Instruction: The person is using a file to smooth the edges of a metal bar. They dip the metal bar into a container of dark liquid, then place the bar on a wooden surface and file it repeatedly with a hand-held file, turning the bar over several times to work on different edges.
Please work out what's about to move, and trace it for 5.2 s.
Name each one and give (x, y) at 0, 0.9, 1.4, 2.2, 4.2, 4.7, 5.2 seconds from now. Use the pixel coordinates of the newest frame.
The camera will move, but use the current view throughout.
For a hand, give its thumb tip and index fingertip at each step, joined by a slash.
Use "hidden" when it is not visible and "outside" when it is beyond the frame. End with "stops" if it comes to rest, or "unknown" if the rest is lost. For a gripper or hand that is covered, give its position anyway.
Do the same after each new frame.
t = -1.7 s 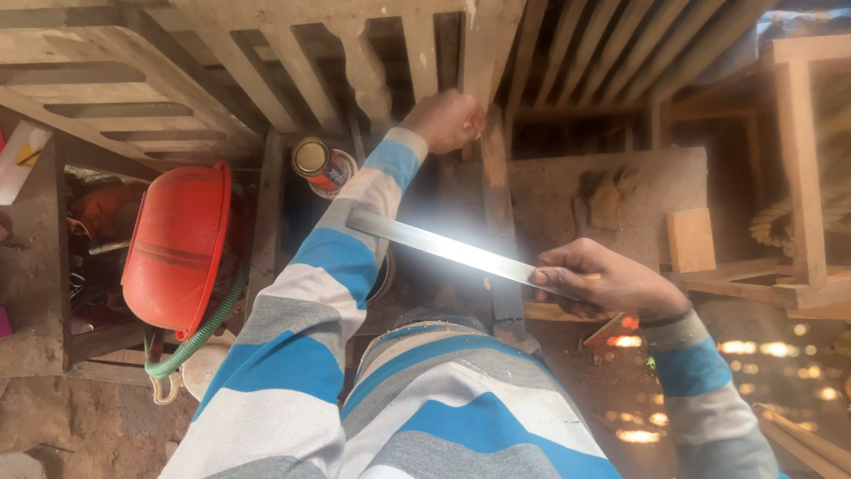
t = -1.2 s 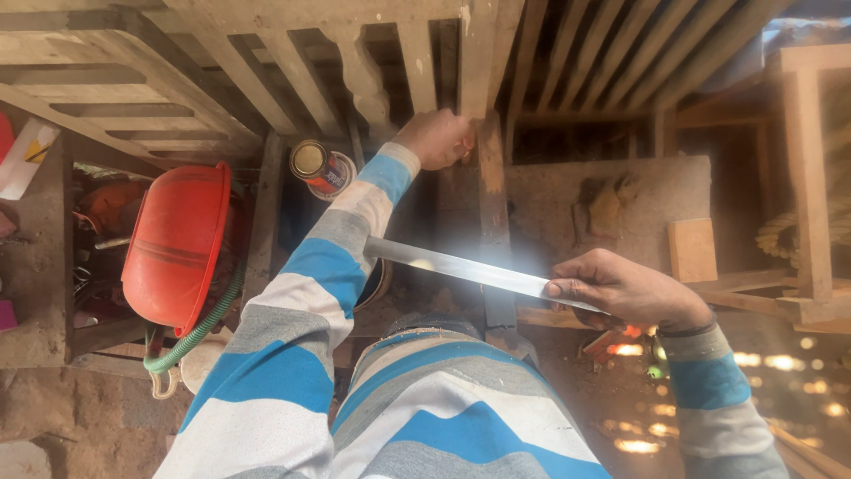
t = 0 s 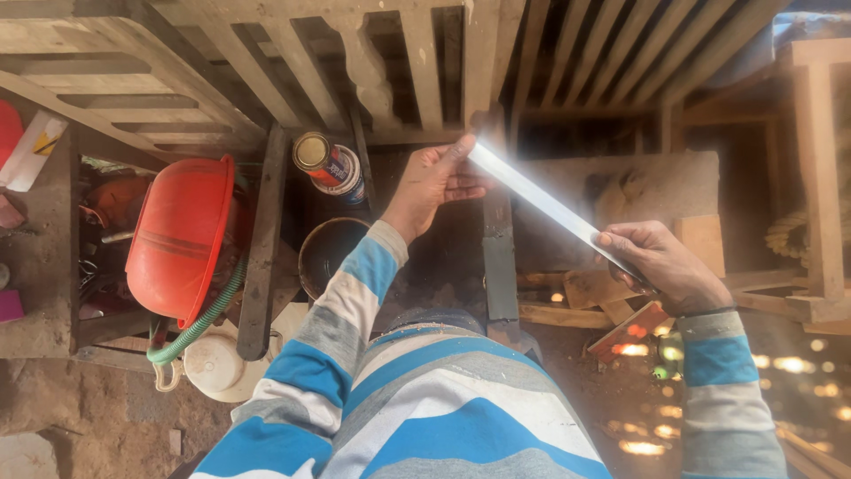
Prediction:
long flat metal bar: (556, 210) (719, 298) (708, 322) (637, 266) (537, 212) (458, 182) (471, 207)
left hand: (466, 140)/(485, 160) (585, 219)/(596, 235) (600, 239)/(604, 248) (517, 192)/(524, 203) (424, 162)/(439, 179) (336, 118)/(353, 121) (379, 117)/(394, 123)
right hand: (599, 238)/(600, 263) (641, 154)/(602, 164) (618, 56)/(583, 71) (704, 22)/(647, 19) outside (579, 149)/(542, 188) (524, 234)/(492, 255)

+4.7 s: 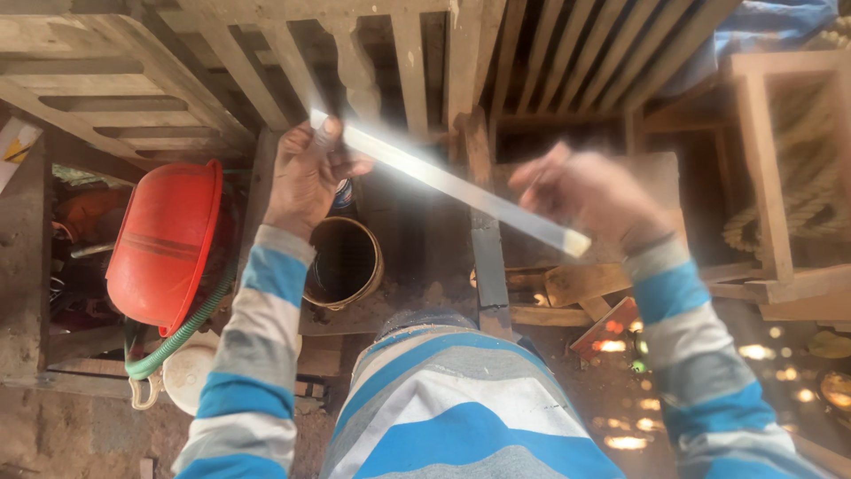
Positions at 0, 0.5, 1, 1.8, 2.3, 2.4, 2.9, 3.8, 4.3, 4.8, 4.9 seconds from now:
long flat metal bar: (449, 184) (462, 207) (476, 227) (481, 254) (479, 253) (479, 253) (480, 259) (476, 250) (466, 242) (460, 227) (459, 222)
left hand: (330, 122)/(346, 125) (371, 122)/(386, 128) (416, 143)/(428, 148) (408, 157)/(422, 173) (401, 151)/(419, 171) (401, 152)/(419, 171) (399, 159)/(418, 174) (406, 149)/(422, 152) (405, 155)/(418, 157) (403, 142)/(416, 144) (401, 138)/(415, 142)
right hand: (562, 151)/(528, 188) (513, 232)/(483, 254) (510, 260)/(485, 269) (511, 284)/(485, 289) (515, 288)/(489, 293) (515, 289)/(489, 293) (515, 293)/(487, 298) (508, 283)/(484, 285) (501, 278)/(477, 279) (497, 266)/(473, 266) (496, 263)/(471, 264)

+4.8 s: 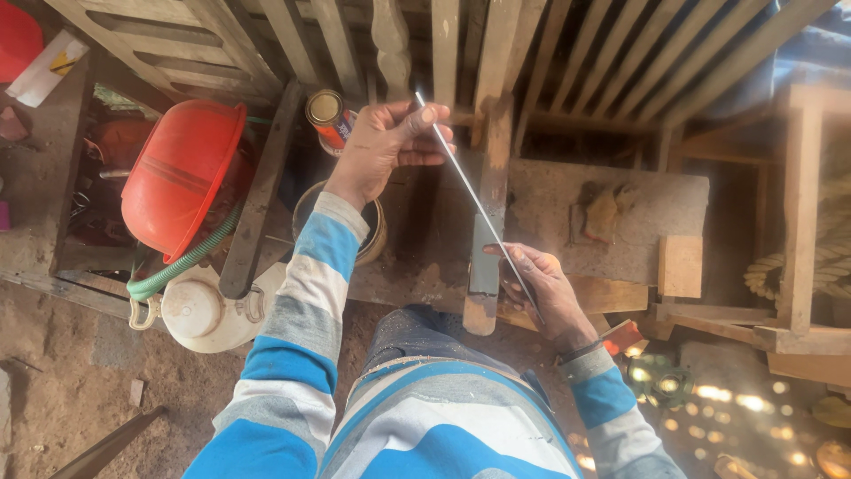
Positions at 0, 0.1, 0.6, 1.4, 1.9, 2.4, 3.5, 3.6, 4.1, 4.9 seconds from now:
long flat metal bar: (481, 210) (480, 205) (477, 202) (472, 194) (469, 197) (494, 238) (512, 282) stops
left hand: (432, 112)/(444, 116) (431, 108)/(443, 113) (423, 98)/(436, 106) (392, 78)/(424, 82) (388, 83)/(413, 92) (440, 156)/(445, 168) (480, 231)/(481, 227) (479, 234)/(481, 230) (477, 244)/(482, 237) (471, 239)/(479, 235)
right hand: (514, 254)/(488, 251) (513, 251)/(487, 249) (510, 244)/(483, 244) (508, 237)/(481, 236) (504, 238)/(477, 240) (528, 273)/(513, 280) (523, 319)/(531, 293) (520, 323)/(522, 296) stops

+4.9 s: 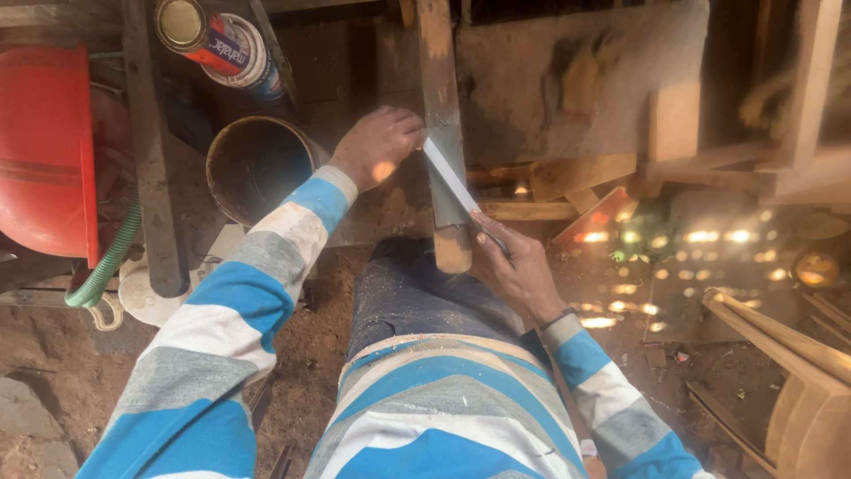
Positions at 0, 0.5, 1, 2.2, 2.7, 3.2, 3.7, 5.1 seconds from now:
long flat metal bar: (460, 192) (456, 193) (458, 194) (449, 252) (443, 208) (424, 113) (422, 102) (418, 109)
left hand: (409, 147)/(419, 141) (404, 147)/(415, 143) (399, 148)/(418, 142) (404, 203)/(413, 193) (391, 164)/(405, 159) (381, 73)/(384, 78) (379, 58)/(383, 62) (369, 74)/(379, 75)
right hand: (479, 240)/(475, 213) (476, 238)/(471, 214) (476, 235)/(469, 213) (467, 255)/(460, 233) (474, 263)/(467, 242) (454, 171)/(449, 151) (449, 152)/(447, 136) (448, 156)/(445, 139)

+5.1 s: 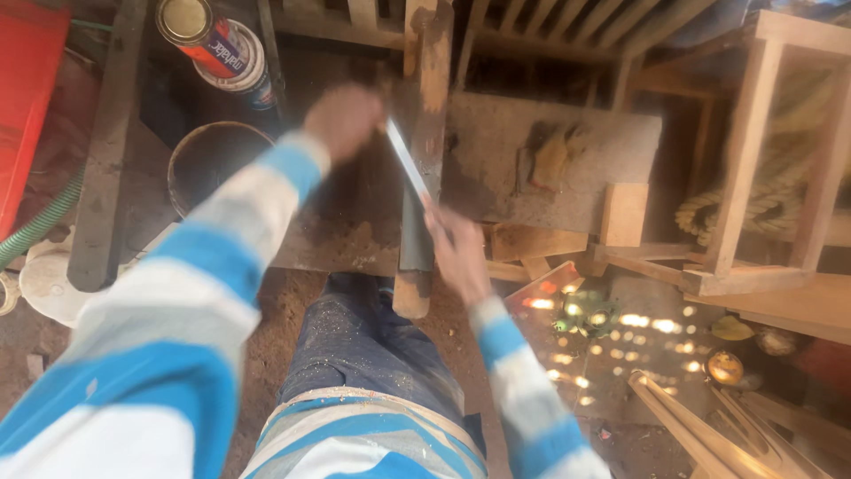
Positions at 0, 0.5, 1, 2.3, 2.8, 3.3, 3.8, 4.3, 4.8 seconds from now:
long flat metal bar: (415, 177) (422, 182) (434, 295) (446, 253) (448, 244) (449, 234) (448, 319) (444, 256) (440, 165)
left hand: (374, 130)/(382, 132) (386, 135)/(388, 139) (398, 249)/(407, 236) (444, 250)/(457, 254) (427, 177)/(430, 184) (432, 178)/(433, 184) (441, 235)/(449, 239) (430, 185)/(439, 189) (423, 112)/(435, 115)
right hand: (437, 231)/(435, 212) (443, 237)/(441, 217) (456, 350)/(451, 328) (460, 310)/(464, 303) (463, 305)/(469, 285) (466, 293)/(465, 254) (464, 367)/(463, 324) (460, 313)/(455, 273) (453, 226)/(454, 187)

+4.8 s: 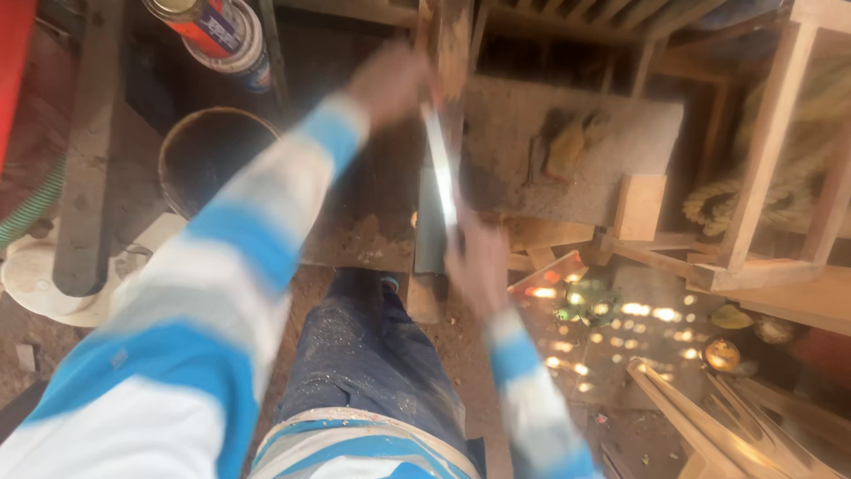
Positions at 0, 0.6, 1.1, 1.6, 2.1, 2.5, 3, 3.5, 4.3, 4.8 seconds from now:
long flat metal bar: (441, 173) (422, 131) (437, 300) (443, 323) (441, 334) (432, 326) (442, 312) (428, 277) (428, 310) (411, 227)
left hand: (423, 112)/(436, 115) (398, 25)/(394, 5) (407, 225)/(398, 191) (417, 272)/(417, 242) (449, 325)/(415, 248) (438, 327)/(403, 244) (445, 315)/(414, 232) (428, 278)/(393, 192) (432, 299)/(394, 212) (419, 234)/(402, 209)
right hand: (456, 241)/(457, 200) (435, 190)/(441, 141) (461, 344)/(444, 308) (457, 360)/(450, 328) (462, 382)/(454, 358) (454, 381)/(451, 358) (463, 370)/(462, 349) (451, 332)/(449, 318) (449, 351)/(445, 336) (425, 297)/(447, 263)

